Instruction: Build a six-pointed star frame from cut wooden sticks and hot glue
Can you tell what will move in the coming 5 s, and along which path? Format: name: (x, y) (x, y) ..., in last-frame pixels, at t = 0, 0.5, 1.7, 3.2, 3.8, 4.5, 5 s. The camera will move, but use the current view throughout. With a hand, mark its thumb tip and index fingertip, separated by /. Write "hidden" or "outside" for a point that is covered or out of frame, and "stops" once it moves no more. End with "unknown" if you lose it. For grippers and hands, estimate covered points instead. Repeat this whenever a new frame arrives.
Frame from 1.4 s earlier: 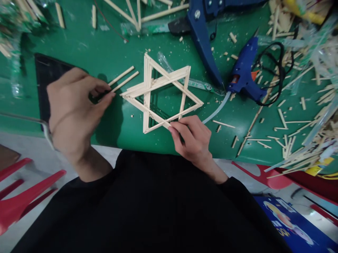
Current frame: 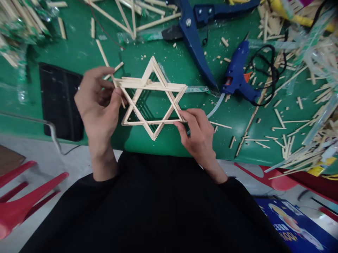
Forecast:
wooden stick: (111, 74) (124, 63) (151, 122) (155, 121) (155, 120) (94, 88) hidden
blue ratchet cutter: (192, 32) (192, 32) (192, 32) (192, 32) (192, 32) outside (180, 75)
left hand: (127, 87)/(118, 71) (129, 76)/(123, 72) (142, 127)/(144, 123) (139, 128)/(142, 127) (150, 126)/(164, 120) (102, 77)/(128, 80) unknown
right hand: (176, 122)/(176, 113) (168, 134)/(166, 126) (163, 115)/(159, 120) (177, 114)/(174, 111) (178, 121)/(180, 95) (215, 10)/outside (191, 99)/(195, 72)

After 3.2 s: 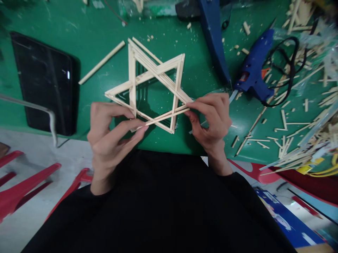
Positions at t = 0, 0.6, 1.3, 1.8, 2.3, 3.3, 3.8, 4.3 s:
wooden stick: (163, 118) (166, 117) hidden hidden hidden (183, 104) stops
blue ratchet cutter: (212, 21) (212, 21) outside (207, 63) (198, 66) (212, 109) (210, 109) (209, 110)
left hand: (142, 124)/(147, 124) (159, 124)/(178, 118) unknown
right hand: (187, 111)/(184, 107) (199, 121)/(207, 90) unknown

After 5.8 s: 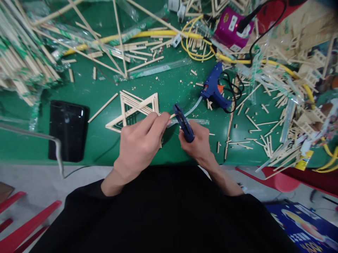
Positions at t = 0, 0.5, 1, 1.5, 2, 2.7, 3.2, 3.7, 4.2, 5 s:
wooden stick: (153, 126) (147, 122) (121, 123) (139, 137) (144, 138) (144, 137) (145, 137) (144, 138) (143, 138) (103, 133)
blue ratchet cutter: (183, 123) (188, 119) (172, 71) (168, 74) stops
left hand: (167, 119)/(169, 119) (157, 118)/(160, 119) (123, 125)/(132, 116) (139, 138)/(140, 128) (135, 144)/(133, 140) (135, 143)/(134, 142) (134, 145)/(134, 143) (134, 145)/(134, 143) (134, 145)/(133, 143) (105, 133)/(108, 128)
right hand: (182, 131)/(188, 136) (182, 126)/(190, 134) (163, 86)/(176, 70) (146, 137)/(143, 136) (154, 129)/(153, 132) (156, 129)/(155, 131) (155, 129)/(157, 128) (156, 129)/(156, 129) (156, 130)/(156, 130) (167, 101)/(173, 61)

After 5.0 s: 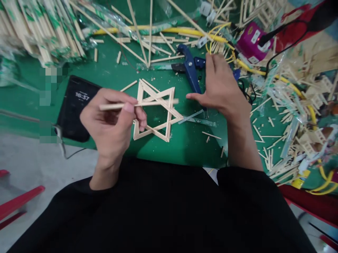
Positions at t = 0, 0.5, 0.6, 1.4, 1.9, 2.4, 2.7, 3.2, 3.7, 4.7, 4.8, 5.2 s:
wooden stick: (136, 105) (133, 95) (133, 90) (137, 98) (137, 98) (137, 97) (137, 98) (165, 114) (173, 113) (177, 107) (177, 106) (163, 106)
blue ratchet cutter: (192, 69) (204, 41) (200, 58) (182, 101) (181, 101) (182, 101) (181, 101) (193, 117) (197, 120) (197, 117) (195, 113) (197, 112)
left hand: (140, 103)/(140, 102) (128, 99)/(141, 91) (126, 97)/(141, 93) (135, 100)/(146, 95) (135, 100)/(146, 96) (134, 102)/(144, 97) (133, 103)/(144, 97) (166, 112)/(177, 103) (173, 110)/(182, 106) (174, 104)/(189, 103) (174, 103)/(187, 102) (161, 108)/(180, 102)
right hand: (183, 97)/(197, 59) (201, 77)/(203, 53) (198, 91)/(201, 69) (188, 116)/(187, 103) (185, 117)/(185, 106) (185, 117)/(185, 106) (184, 116)/(184, 108) (188, 124)/(188, 126) (188, 125)/(195, 133) (192, 124)/(196, 130) (191, 124)/(195, 130) (192, 121)/(196, 129)

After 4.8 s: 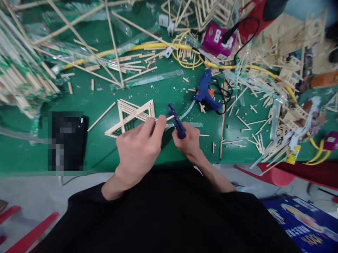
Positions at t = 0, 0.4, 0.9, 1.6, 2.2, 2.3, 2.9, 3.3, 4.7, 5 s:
wooden stick: (153, 126) (141, 128) (116, 150) (142, 147) (141, 146) (142, 146) (143, 144) (144, 143) stops
blue ratchet cutter: (177, 122) (178, 121) (159, 67) (148, 84) stops
left hand: (148, 126)/(162, 120) (139, 130)/(156, 121) (117, 149)/(121, 138) (141, 147)/(139, 146) (137, 148)/(136, 149) (137, 148)/(135, 149) (136, 149)/(136, 148) (137, 148)/(136, 147) (136, 146)/(136, 143) (136, 146)/(133, 141)
right hand: (176, 132)/(181, 137) (176, 130)/(181, 137) (151, 86)/(166, 59) (147, 140)/(150, 139) (151, 138)/(151, 138) (151, 139)/(150, 138) (155, 136)/(154, 134) (156, 134)/(155, 135) (154, 133)/(153, 130) (155, 133)/(152, 128)

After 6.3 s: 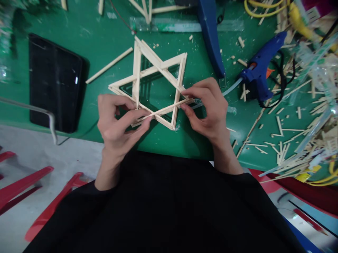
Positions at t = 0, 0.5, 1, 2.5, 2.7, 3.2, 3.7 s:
left hand: (148, 115)/(150, 110) (148, 116)/(150, 110) (149, 115)/(150, 110) (142, 116)/(142, 115) (141, 116)/(142, 114) (141, 116)/(142, 114) (143, 115)/(143, 111)
right hand: (182, 103)/(180, 95) (182, 104)/(178, 101) (182, 102)/(178, 101) (180, 101)/(177, 101) stops

